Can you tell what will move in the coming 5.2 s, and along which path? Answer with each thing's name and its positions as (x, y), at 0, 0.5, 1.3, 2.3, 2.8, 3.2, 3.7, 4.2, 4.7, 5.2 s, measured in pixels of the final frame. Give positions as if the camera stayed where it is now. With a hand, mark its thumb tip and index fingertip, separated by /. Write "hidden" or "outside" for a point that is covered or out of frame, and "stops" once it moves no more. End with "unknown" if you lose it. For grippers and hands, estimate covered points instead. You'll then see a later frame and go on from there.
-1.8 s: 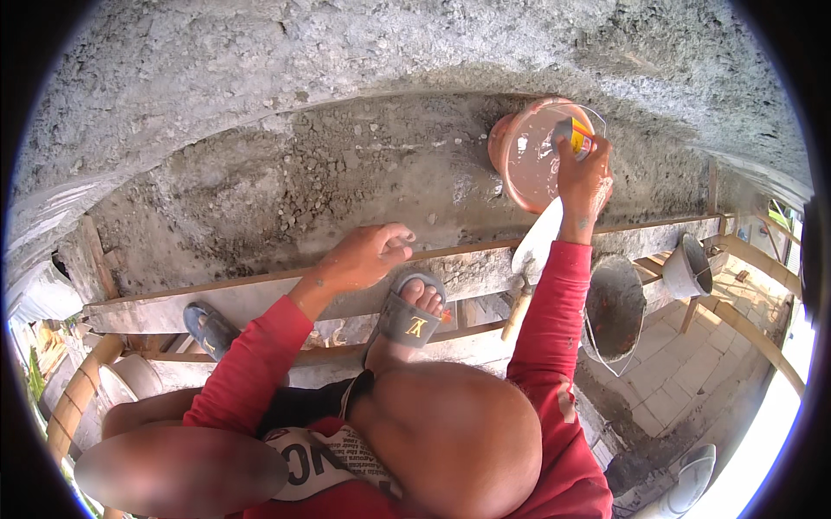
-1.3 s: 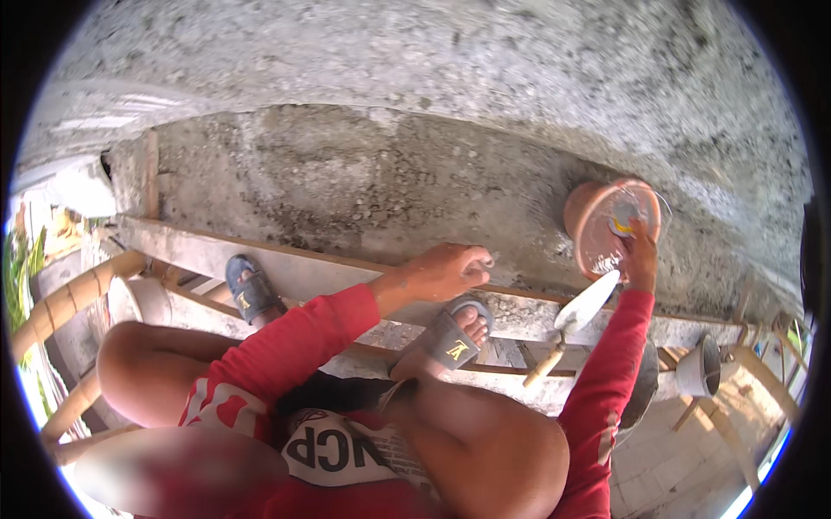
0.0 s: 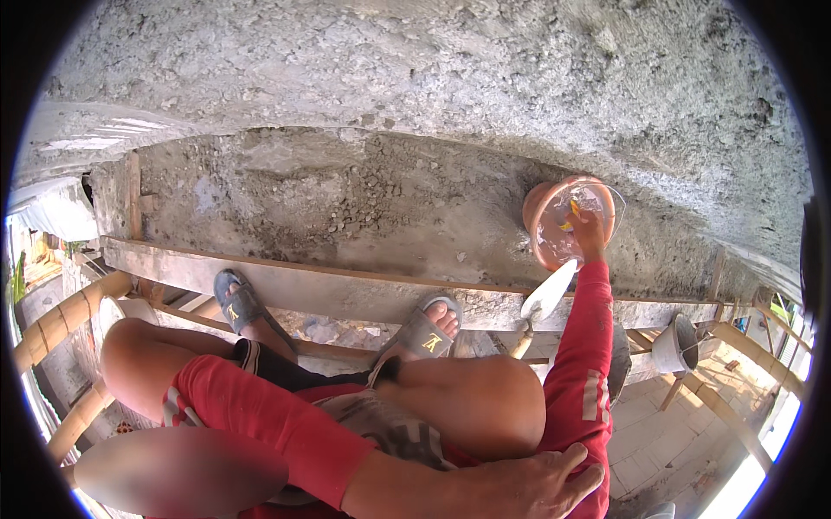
cut-open can with yellow label: (575, 211) (462, 168) (585, 215) (308, 153) (273, 157) (227, 159) (222, 153) (221, 176) (213, 188) (214, 185)
trowel with wooden handle: (540, 306) (540, 306) (540, 306) (540, 306) (540, 306) (540, 306) (540, 306) (540, 304) (387, 195) (294, 162)
left hand: outside outside (369, 273)/(373, 255) (333, 172)/(309, 130) (292, 169)/(268, 140) (231, 178)/(208, 138) (232, 162)/(214, 134) (230, 187)/(209, 158) (229, 196)/(200, 178) (231, 190)/(202, 175)
right hand: (569, 214)/(578, 209) (473, 176)/(496, 164) (576, 221)/(593, 214) (326, 142)/(331, 148) (293, 146)/(300, 169) (234, 142)/(234, 160) (344, 154)/(350, 151) (510, 354)/(527, 336) (436, 228)/(439, 202) (369, 189)/(379, 170)

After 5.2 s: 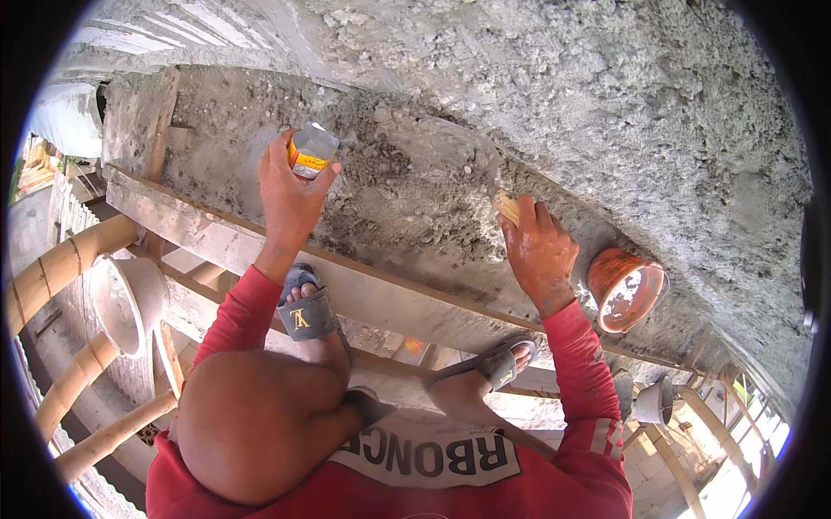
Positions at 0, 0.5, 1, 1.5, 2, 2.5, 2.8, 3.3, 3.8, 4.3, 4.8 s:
cut-open can with yellow label: (310, 152) (278, 169) (294, 155) (244, 182) (362, 169) (304, 143) (301, 170) (226, 203) (262, 201) (256, 185) (233, 200)
trowel with wooden handle: (493, 195) (483, 235) (466, 164) (551, 240) (464, 211) (522, 234) (467, 216) (534, 236) (447, 234) (423, 173) (474, 294)
left hand: (333, 166)/(296, 133) (303, 175)/(264, 151) (321, 168)/(281, 142) (271, 187)/(232, 164) (367, 189)/(360, 139) (315, 165)/(304, 115) (321, 186)/(290, 150) (250, 210)/(214, 193) (284, 211)/(245, 189) (274, 190)/(239, 175) (254, 207)/(223, 192)
right hand: (503, 224)/(523, 210) (494, 249)/(506, 247) (492, 222)/(509, 214) (549, 271)/(562, 266) (474, 229)/(492, 226) (528, 257)/(540, 258) (479, 229)/(496, 232) (552, 276)/(561, 267) (460, 240)/(477, 237) (470, 207)/(471, 193) (503, 308)/(506, 289)

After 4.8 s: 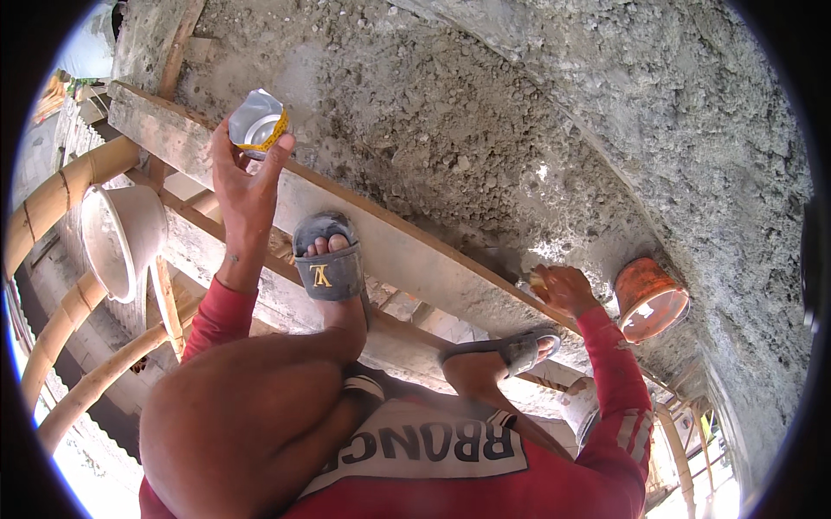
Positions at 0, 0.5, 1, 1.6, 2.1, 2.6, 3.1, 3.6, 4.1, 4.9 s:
cut-open can with yellow label: (258, 125) (294, 124) (284, 110) (237, 118) (245, 121) (308, 104) (309, 117) (341, 117) (306, 122) (324, 110)
trowel with wooden handle: (510, 272) (427, 200) (505, 159) (442, 216) (379, 152) (486, 140) (561, 221) (547, 191) (570, 207) (534, 155)
left hand: (286, 135)/(246, 112) (322, 139)/(281, 112) (317, 120)/(278, 102) (264, 121)/(231, 106) (273, 127)/(239, 113) (336, 117)/(297, 92) (338, 134)/(301, 103) (374, 138)/(329, 99) (341, 140)/(299, 105) (352, 127)/(313, 93)
right hand: (533, 290)/(539, 272) (444, 218)/(460, 219) (527, 193)/(534, 208) (470, 235)/(481, 227) (416, 160)/(423, 177) (512, 166)/(522, 197) (557, 249)/(569, 245) (558, 238)/(576, 221) (574, 267)/(583, 248) (555, 210)/(561, 195)

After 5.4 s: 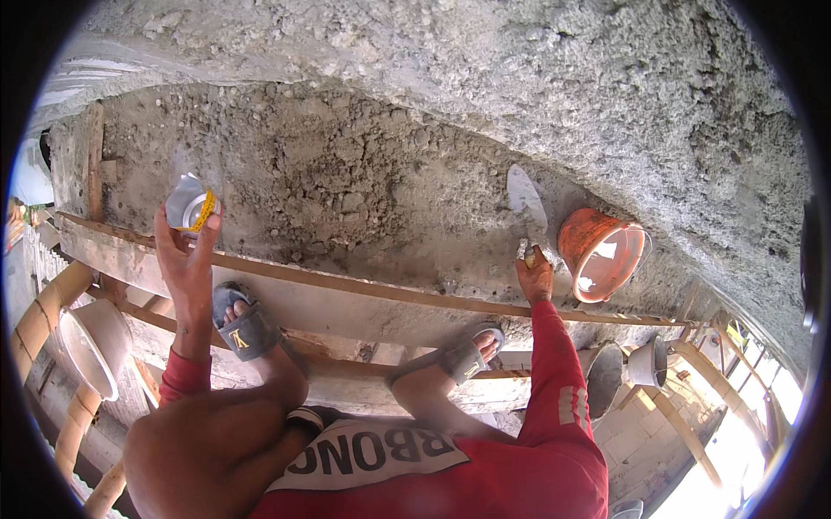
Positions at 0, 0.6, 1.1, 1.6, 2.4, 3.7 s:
cut-open can with yellow label: (190, 205) (196, 212) (204, 209) (219, 208) (207, 213) (205, 216)
trowel with wooden handle: (530, 218) (492, 184) (457, 190) (422, 141) (430, 174) (387, 133)
left hand: (211, 215)/(183, 195) (220, 224)/(184, 201) (229, 223)/(194, 197) (242, 219)/(203, 192) (235, 223)/(196, 195) (227, 220)/(193, 199)
right hand: (518, 260)/(532, 243) (505, 222)/(505, 214) (494, 228)/(493, 210) (453, 200)/(449, 178) (434, 226)/(439, 201) (425, 184)/(420, 166)

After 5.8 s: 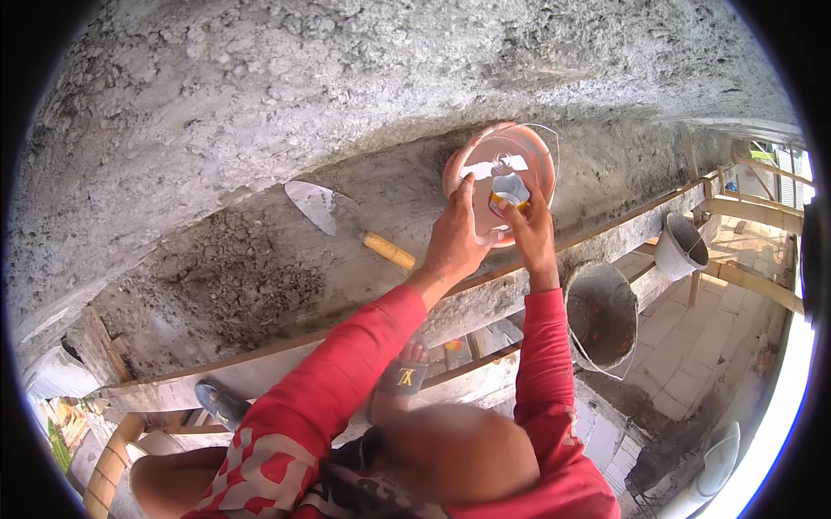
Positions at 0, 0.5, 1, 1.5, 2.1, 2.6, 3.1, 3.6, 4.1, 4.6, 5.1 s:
cut-open can with yellow label: (509, 193) (496, 174) (433, 174) (204, 262) (363, 204) (516, 177) (490, 159) (192, 264) (502, 173) (504, 172) (290, 263)
left hand: (497, 227)/(471, 179) (381, 265)/(355, 236) (340, 271)/(313, 253) (198, 276)/(206, 270) (230, 270)/(246, 249) (356, 271)/(356, 257) (340, 309)/(341, 297) (304, 296)/(304, 290) (311, 285)/(313, 276) (282, 368)/(281, 348) (263, 317)/(236, 262)
right hand: (501, 204)/(521, 176) (486, 186)/(501, 162) (427, 198)/(435, 141) (185, 263)/(203, 260) (362, 232)/(369, 181) (498, 185)/(513, 163) (474, 174)/(496, 135) (207, 263)/(187, 247) (480, 188)/(510, 161) (503, 183)/(516, 157) (303, 280)/(273, 234)

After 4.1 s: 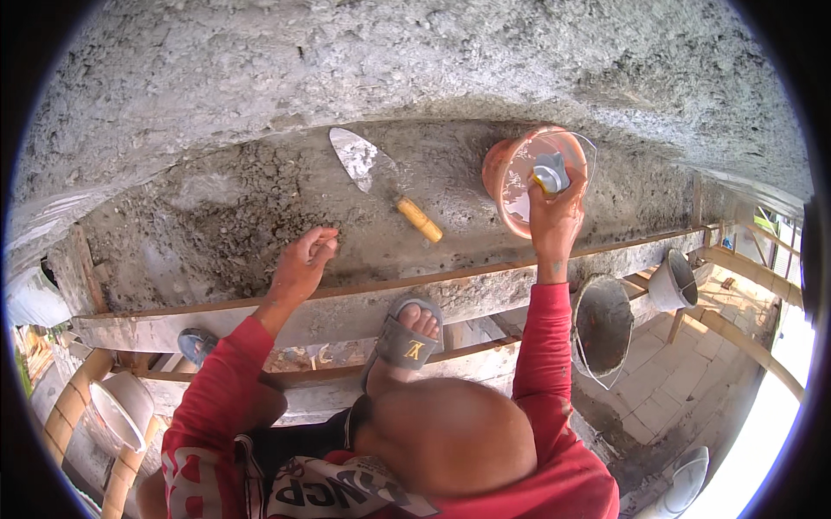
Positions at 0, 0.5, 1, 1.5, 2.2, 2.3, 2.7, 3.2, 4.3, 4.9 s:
cut-open can with yellow label: (549, 174) (535, 177) (340, 208) (166, 234) (155, 215) (146, 225) (150, 238) (146, 244) (139, 249) (152, 264)
trowel with wooden handle: (379, 182) (379, 182) (379, 182) (379, 182) (405, 183) (407, 198) (271, 213) (294, 170) (265, 191) (284, 255)
left hand: (336, 242)/(336, 233) (290, 324)/(290, 303) (287, 262)/(270, 196) (166, 246)/(145, 217) (162, 229)/(143, 199) (159, 236)/(136, 209) (165, 243)/(135, 226) (160, 247)/(130, 231) (151, 249)/(121, 240) (166, 268)/(137, 256)
right hand: (526, 183)/(558, 165) (532, 186)/(549, 166) (347, 229)/(329, 173) (173, 207)/(172, 211) (430, 230)/(435, 211) (433, 239)/(437, 218) (295, 225)/(303, 204) (350, 202)/(341, 181) (290, 202)/(316, 188) (294, 259)/(315, 254)

